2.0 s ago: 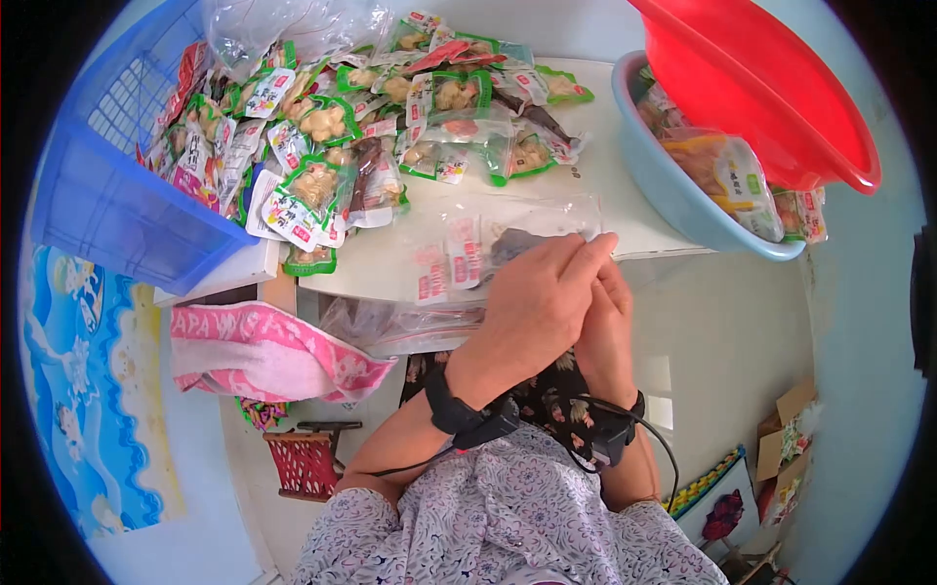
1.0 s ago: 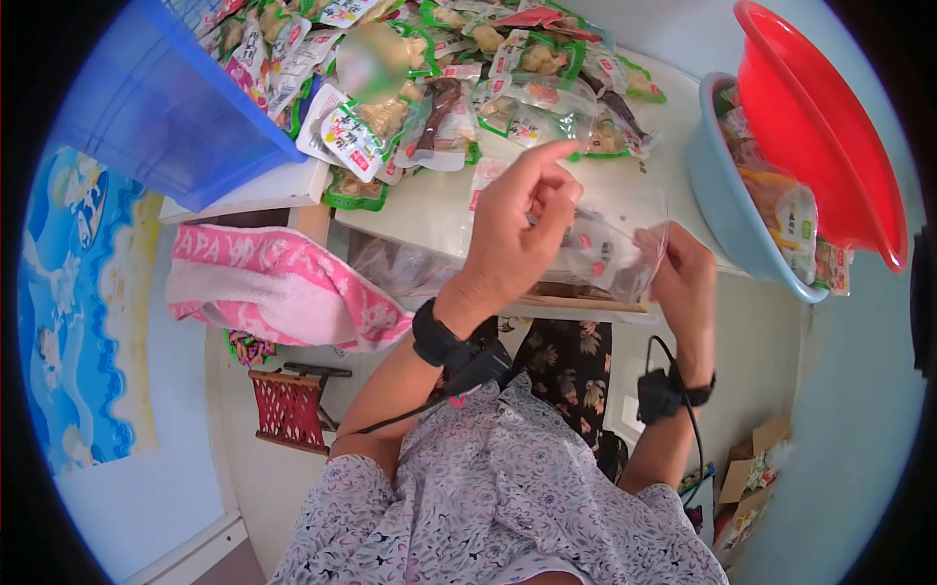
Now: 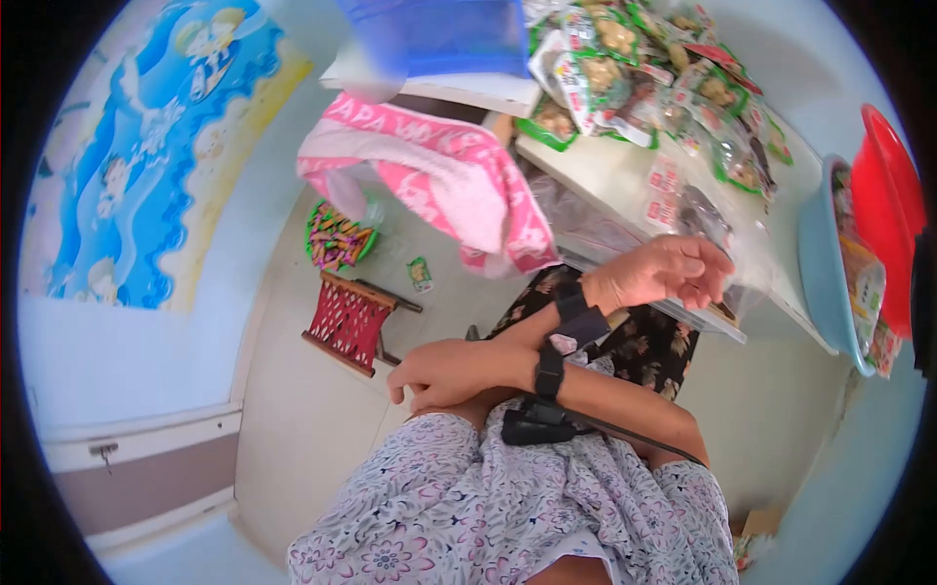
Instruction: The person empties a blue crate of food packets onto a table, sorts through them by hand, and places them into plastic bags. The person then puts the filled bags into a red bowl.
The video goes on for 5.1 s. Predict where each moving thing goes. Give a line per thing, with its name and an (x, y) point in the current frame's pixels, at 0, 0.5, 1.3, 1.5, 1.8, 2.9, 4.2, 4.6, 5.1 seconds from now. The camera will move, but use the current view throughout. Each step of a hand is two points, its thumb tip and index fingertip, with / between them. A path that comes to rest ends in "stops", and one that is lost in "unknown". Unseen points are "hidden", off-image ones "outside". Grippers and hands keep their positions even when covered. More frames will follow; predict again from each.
clear zip bag with red seal: (710, 227) (710, 227) (710, 227) (710, 227) (710, 227) (722, 238) (753, 241) (735, 217) (745, 252)
clear packet of dark meat: (758, 154) (758, 154) (758, 154) (758, 154) (759, 150) (773, 247) (734, 220) (724, 201) hidden
left hand: (701, 265)/(726, 271) (705, 230)/(740, 219) (703, 190)/(705, 179) (691, 204)/(694, 191) (689, 210)/(697, 190) (682, 209)/(716, 192) (776, 291)/(792, 272) (766, 273)/(785, 252) (784, 197)/(787, 173)

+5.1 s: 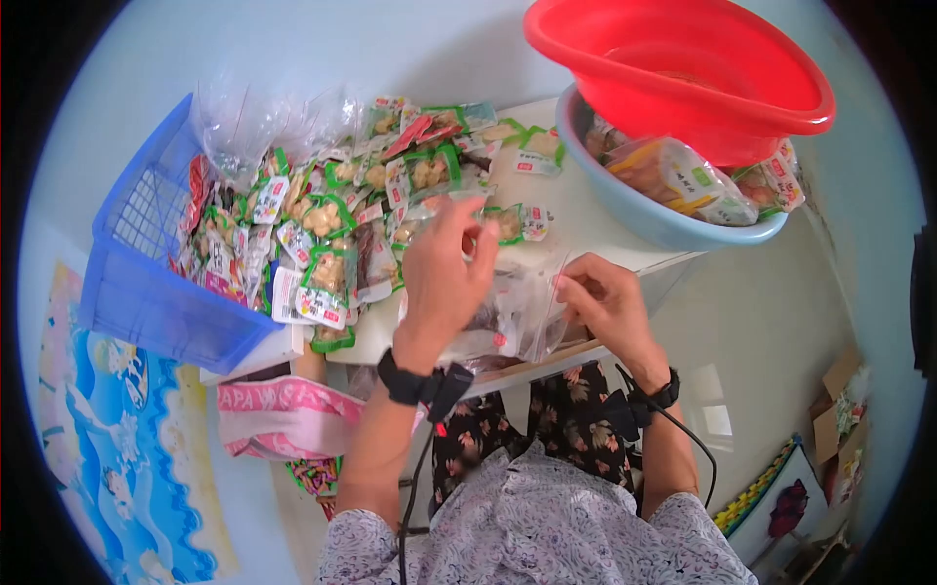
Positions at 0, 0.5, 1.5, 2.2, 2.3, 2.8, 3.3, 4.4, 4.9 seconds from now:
clear zip bag with red seal: (509, 310) (510, 310) (510, 310) (510, 310) (510, 310) (488, 299) (468, 297) (488, 297) (385, 248)
clear packet of dark meat with barcode label: hidden hidden (561, 267) (655, 324) (648, 329) (543, 290) (492, 275) (480, 273) (376, 252)
left hand: (493, 232)/(480, 206) (502, 167)/(492, 156) (466, 287)/(472, 277) (544, 338)/(518, 303) (542, 333)/(523, 310) (550, 314)/(549, 308) (534, 320)/(534, 306) (490, 327)/(466, 283) (431, 331)/(349, 293)
right hand: (557, 284)/(562, 288) (588, 269)/(593, 266) (670, 246)/(610, 249) (700, 332)/(689, 321) (696, 332)/(684, 322) (587, 277)/(579, 277) (537, 283)/(543, 296) (522, 279)/(542, 221) (385, 207)/(308, 175)

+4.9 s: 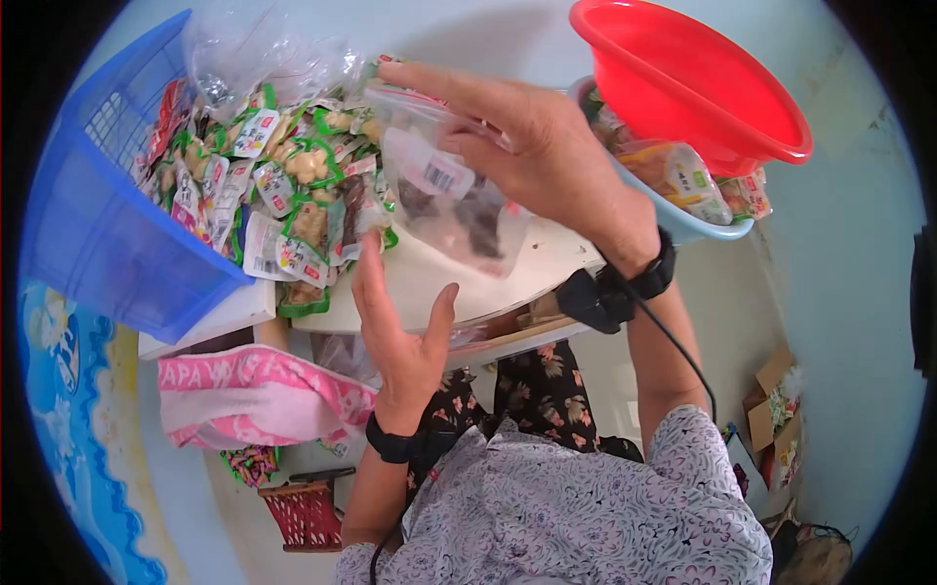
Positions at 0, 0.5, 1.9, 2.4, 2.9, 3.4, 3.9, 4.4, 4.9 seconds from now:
clear zip bag with red seal: (447, 183) (442, 213) (461, 203) (465, 219) (489, 241) (478, 219) (476, 244) (464, 222) (455, 198)
clear packet of dark meat with barcode label: (447, 183) (448, 223) (455, 223) (457, 244) (470, 257) (463, 242) (456, 250) (445, 239) (442, 215)
left hand: (451, 288)/(368, 237) (465, 248)/(394, 182) (463, 254)/(437, 213) (469, 271)/(429, 226) (467, 282)/(443, 229) (466, 274)/(441, 230) (465, 276)/(441, 224) (465, 268)/(438, 218) (468, 245)/(443, 206)
right hand: (459, 140)/(397, 78) (457, 174)/(401, 111) (574, 190)/(567, 161) (510, 194)/(501, 181) (539, 214)/(529, 210) (544, 193)/(542, 190) (501, 207)/(506, 199) (513, 208)/(525, 189) (547, 163)/(544, 152)

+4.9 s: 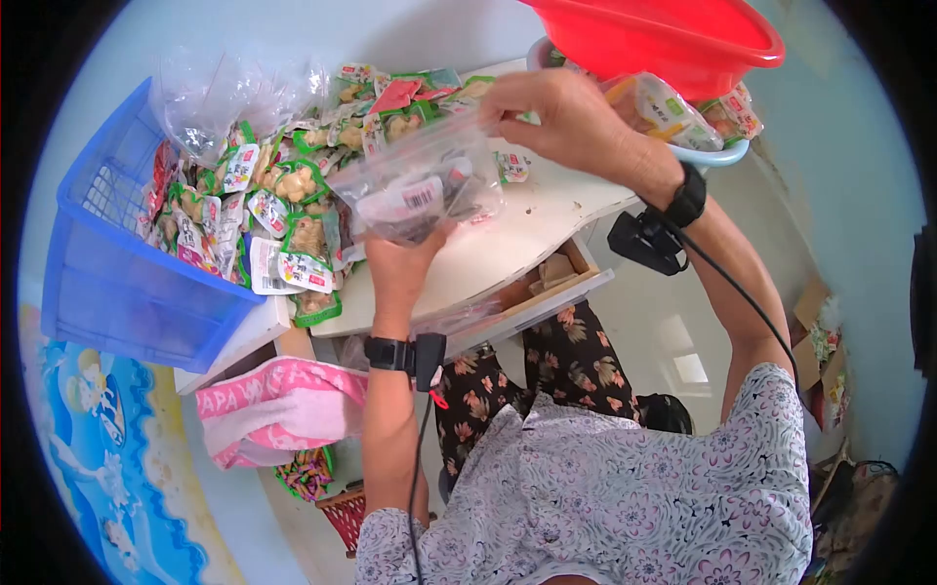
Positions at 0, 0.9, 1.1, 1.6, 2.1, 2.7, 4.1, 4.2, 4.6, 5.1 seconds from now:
clear zip bag with red seal: (422, 180) (432, 179) (430, 180) (438, 175) (434, 181) (441, 195) (434, 201) (433, 204) (528, 243) (612, 311)
clear packet of dark meat with barcode label: (417, 199) (424, 190) (426, 185) (437, 184) (440, 189) (437, 207) hidden hidden hidden hidden
left hand: (452, 223)/(422, 191) (410, 188)/(404, 168) (376, 171)/(387, 154) (369, 160)/(381, 143) (358, 141)/(378, 123) (372, 152)/(352, 126) (450, 241)/(432, 151) (449, 223)/(425, 134) outside/(452, 23) (606, 14)/(595, 28)
right hand: (502, 124)/(497, 115) (470, 153)/(461, 146) (472, 144)/(461, 141) (476, 128)/(459, 122) (471, 104)/(464, 118) (469, 138)/(489, 154) (483, 208)/(481, 193) (489, 207)/(485, 193) (623, 250)/(609, 213) (672, 322)/(676, 302)

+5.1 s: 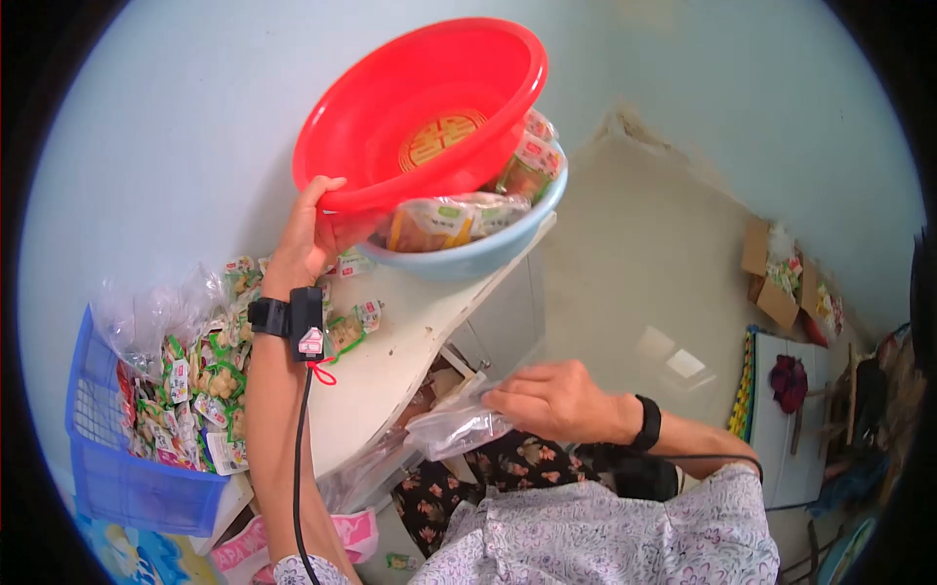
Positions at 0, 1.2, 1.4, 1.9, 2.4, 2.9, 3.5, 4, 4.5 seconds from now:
clear zip bag with red seal: (457, 427) (753, 271) (719, 307) (684, 329) (685, 329) (632, 371) (591, 382) stops
clear packet of dark meat with barcode label: hidden (767, 264) (726, 298) (686, 317) (685, 316) hidden hidden hidden hidden
red plastic bowl: (425, 120) (692, 307) (669, 341) (639, 352) (642, 320) (610, 342) (587, 365) stops
left hand: (342, 170)/(355, 176) (619, 374)/(614, 346) (595, 396)/(592, 373) (572, 391)/(569, 377) (560, 355)/(541, 337) (536, 392)/(530, 372) (527, 397)/(526, 379) (512, 417)/(516, 397) (430, 470)/(435, 449)
right hand: (512, 419)/(499, 404) (793, 306)/(798, 301) (747, 315)/(757, 309) (704, 334)/(709, 318) (694, 351)/(690, 353) (620, 385)/(621, 386) (589, 406)/(587, 411) (579, 374)/(574, 377) (494, 363)/(488, 371)

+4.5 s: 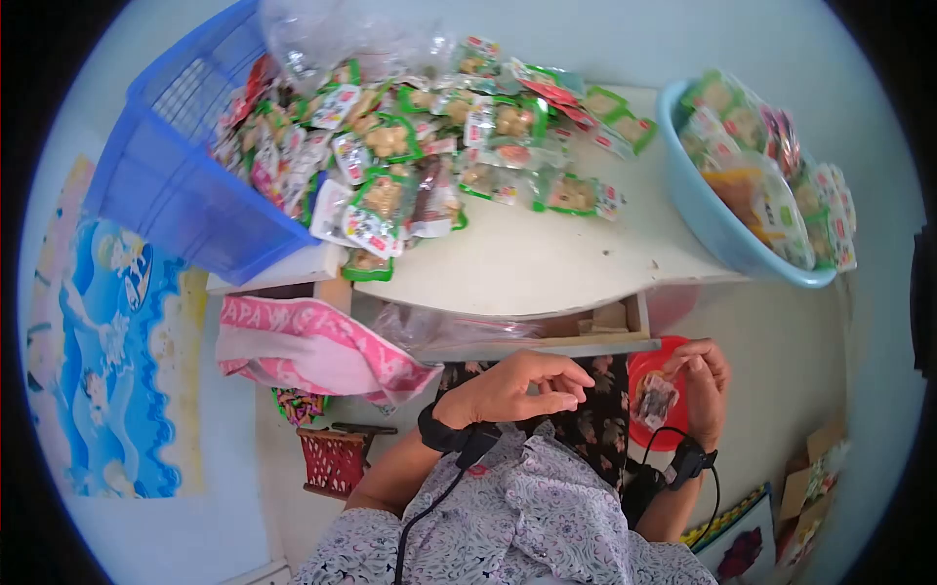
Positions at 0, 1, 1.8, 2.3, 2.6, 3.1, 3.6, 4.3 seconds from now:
empty clear zip bag with red seal: hidden (447, 332) (483, 336) (494, 333) (469, 320) (527, 290) (510, 259) (517, 248)
left hand: (570, 402)/(587, 383) (471, 384)/(474, 373) (459, 337)/(456, 331) (462, 312)/(463, 298) (422, 298)/(415, 280) (427, 309)/(408, 263) (444, 275)/(417, 215) (369, 25)/outside
right hand: (694, 355)/(681, 355) (545, 286)/(546, 277) (548, 283)/(547, 274) (496, 354)/(500, 275) (503, 330)/(488, 284) (616, 231)/(619, 210) (574, 215)/(571, 200) (578, 236)/(577, 226)

